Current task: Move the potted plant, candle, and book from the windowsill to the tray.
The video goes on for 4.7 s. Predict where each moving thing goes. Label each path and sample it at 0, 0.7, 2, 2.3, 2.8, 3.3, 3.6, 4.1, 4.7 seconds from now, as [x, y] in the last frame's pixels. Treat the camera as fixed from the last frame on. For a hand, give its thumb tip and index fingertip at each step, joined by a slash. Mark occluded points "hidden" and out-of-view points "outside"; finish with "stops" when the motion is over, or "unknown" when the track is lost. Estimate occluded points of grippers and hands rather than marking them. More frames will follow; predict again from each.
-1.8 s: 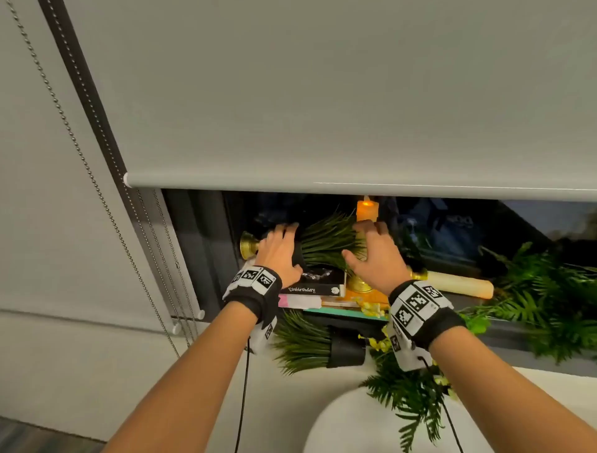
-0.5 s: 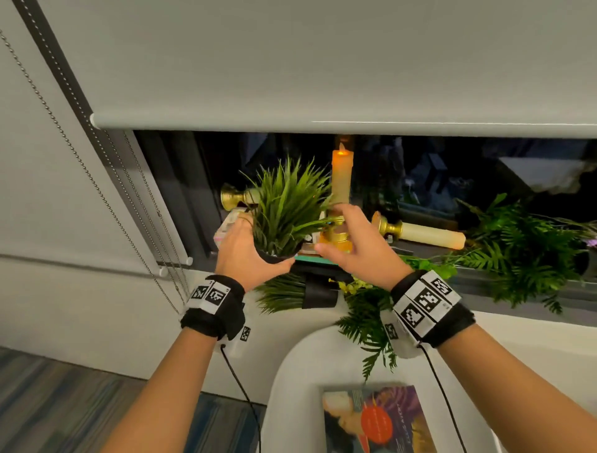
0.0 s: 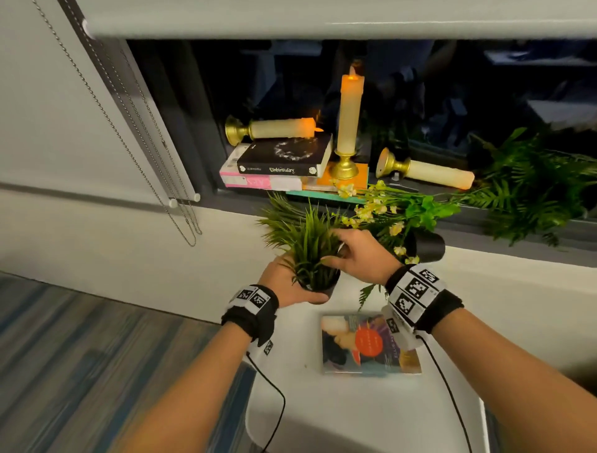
small potted grass plant: [314, 254] [308, 307] [329, 293] stops
LED candle with gold base: [275, 129] [275, 129] [275, 129] [275, 129] [275, 129] [268, 128] [271, 132] [268, 128] [247, 142]
LED candle with gold base: [348, 126] [348, 126] [348, 126] [348, 126] [348, 126] [347, 127] [357, 124] [363, 159] [353, 199]
colorful book with red circle: [369, 344] [369, 344] [388, 360] [386, 349] stops
left hand: [328, 298]/[318, 261] [305, 300]/[301, 295] [322, 281]/[317, 280] [313, 205]/[315, 204] [304, 137]/[308, 124] [295, 140]/[297, 115] [294, 142]/[299, 117] [281, 137]/[285, 99] [250, 139]/[238, 110]
right hand: [321, 259]/[320, 238] [320, 305]/[317, 305] [392, 330]/[407, 314] [365, 253]/[383, 269] [351, 133]/[366, 124] [338, 115]/[360, 99] [347, 103]/[371, 85] [346, 128]/[359, 123] [335, 169]/[346, 149]

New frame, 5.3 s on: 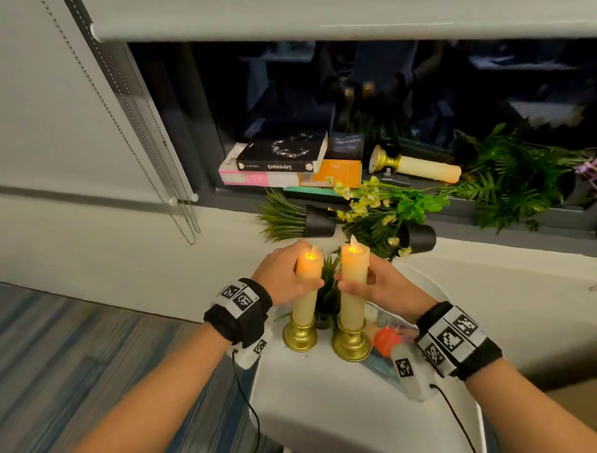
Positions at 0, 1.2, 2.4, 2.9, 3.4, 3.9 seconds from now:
LED candle with gold base: [305, 299] [310, 318] stops
LED candle with gold base: [353, 299] [333, 341] hidden hidden hidden hidden
LED candle with gold base: [417, 166] [417, 166] [417, 157] [414, 162] [412, 155] [376, 144]
left hand: [325, 282]/[314, 256] [318, 316]/[317, 291] [345, 173]/[352, 167] [352, 179]/[358, 170] [353, 177]/[359, 166] [351, 170]/[342, 130]
right hand: [339, 285]/[338, 262] [328, 344]/[322, 312] [399, 176]/[407, 158] [415, 175]/[414, 154] [414, 169]/[409, 143] [386, 154]/[373, 130]

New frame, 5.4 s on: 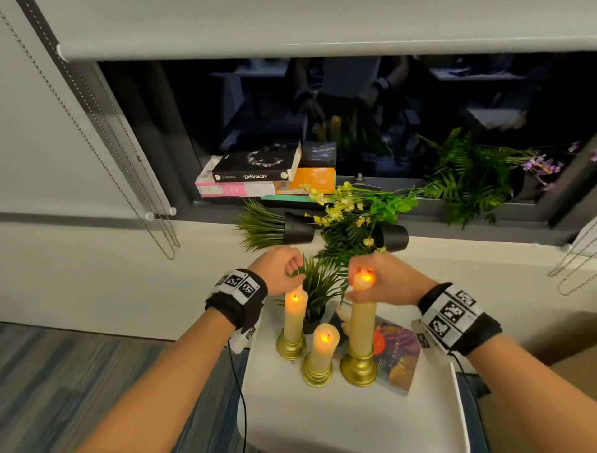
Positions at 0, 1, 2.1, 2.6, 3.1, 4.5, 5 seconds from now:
LED candle with gold base: [322, 354] [322, 354] [322, 354] [322, 354] [322, 354] [333, 319] [331, 310]
LED candle with gold base: [362, 327] [350, 367] hidden [347, 424] [347, 417] [332, 406] [332, 406]
left hand: [305, 275]/[302, 266] [290, 270]/[292, 271] [279, 239]/[284, 239] [281, 231]/[286, 230] [275, 241]/[281, 242] [282, 253]/[286, 252] [280, 248]/[287, 249]
right hand: [344, 298]/[353, 286] [356, 373]/[339, 340] [332, 276]/[331, 264] [349, 404]/[326, 394] [345, 404]/[330, 390] [337, 283]/[350, 290] [347, 364]/[311, 360]

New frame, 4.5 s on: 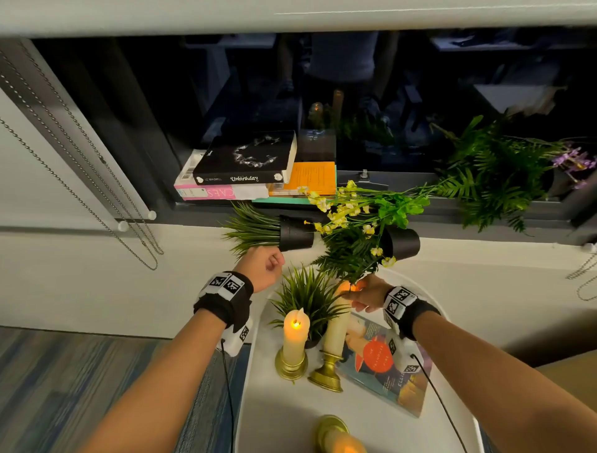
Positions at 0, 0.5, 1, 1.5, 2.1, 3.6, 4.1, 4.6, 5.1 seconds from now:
LED candle with gold base: [340, 441] [340, 441] [330, 429] [363, 340] [356, 335] stops
black Unbirthday book: [246, 159] [246, 159] [246, 159] [246, 159] [247, 158] [274, 149] [369, 246] [418, 337] [402, 339]
left hand: [278, 266]/[283, 265] [276, 261]/[283, 261] [273, 263]/[279, 264] [262, 216]/[258, 191] [258, 202]/[255, 174] [242, 162]/[240, 133] [365, 249]/[360, 216] [314, 280]/[311, 269] [279, 285]/[278, 280]
right hand: [340, 295]/[354, 301] [360, 409]/[317, 401] [343, 429]/[311, 410] [368, 296]/[375, 315] [362, 307]/[385, 325] [300, 159]/[289, 128] [371, 258]/[372, 222] [420, 331]/[433, 317] [410, 334]/[429, 326]

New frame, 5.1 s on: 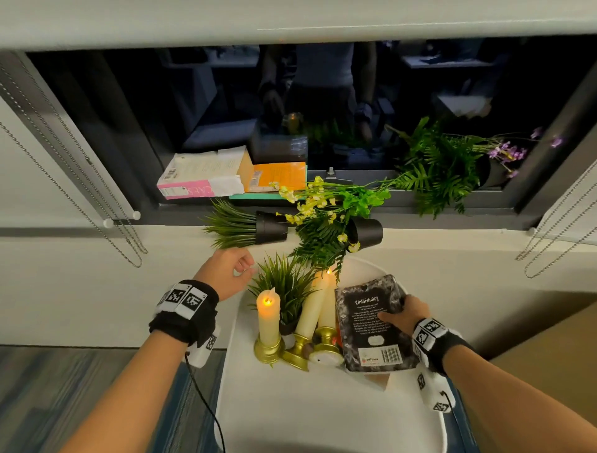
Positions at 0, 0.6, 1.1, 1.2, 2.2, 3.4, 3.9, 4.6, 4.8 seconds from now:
yellow artificial flower sprig: [334, 200] [334, 200] [327, 200] [326, 201] [323, 154] [334, 284] [330, 287] [324, 284] [328, 287]
small potted grass plant: [247, 225] [247, 225] [247, 215] [247, 214] [249, 216] [200, 226] [197, 225] [216, 217] [215, 199]
left hand: [252, 269]/[252, 266] [242, 237]/[244, 232] [266, 228]/[259, 215] [268, 226]/[262, 213] [265, 229]/[265, 214] [222, 250]/[226, 239] [222, 251]/[225, 240] [232, 245]/[236, 238] [235, 236]/[238, 230]
right hand: [377, 316]/[396, 308] [378, 225]/[380, 206] [364, 212]/[356, 181] [365, 214]/[357, 180] [364, 167]/[362, 141] [357, 320]/[359, 293] [350, 323]/[351, 304] [332, 324]/[344, 303] [335, 329]/[352, 284]

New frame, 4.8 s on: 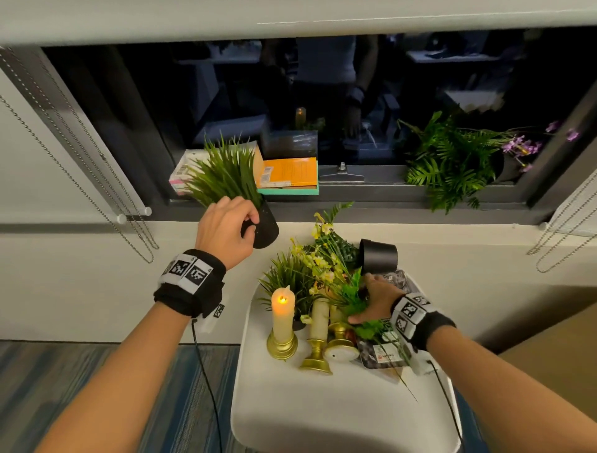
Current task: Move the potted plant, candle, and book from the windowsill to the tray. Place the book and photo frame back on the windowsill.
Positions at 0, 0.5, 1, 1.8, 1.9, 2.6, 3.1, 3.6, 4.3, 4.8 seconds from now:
small potted grass plant: [233, 191] [319, 214] [310, 326] [284, 380] [285, 381] [280, 337] hidden hidden hidden hidden
thick pink and white book: [213, 166] [213, 166] [213, 166] [213, 166] [213, 166] [215, 166] [222, 175] [220, 138] [182, 143] [181, 143]
teal photo frame: [288, 191] [288, 191] [288, 191] [288, 191] [288, 191] [288, 191] [288, 191] [263, 183] stops
left hand: [250, 229]/[254, 223] [288, 250]/[288, 258] [257, 274]/[247, 279] [257, 273]/[249, 278] [255, 270]/[248, 275] [222, 191]/[220, 170] [219, 191]/[217, 156] [214, 158]/[196, 144] [194, 156]/[164, 155] [188, 152]/[159, 149]
right hand: [348, 321]/[363, 277] [314, 255]/[324, 202] [319, 378]/[303, 334] [298, 386]/[296, 364] [303, 378]/[292, 352] [312, 191]/[307, 183] [284, 194]/[290, 171] [285, 193]/[275, 163] stops

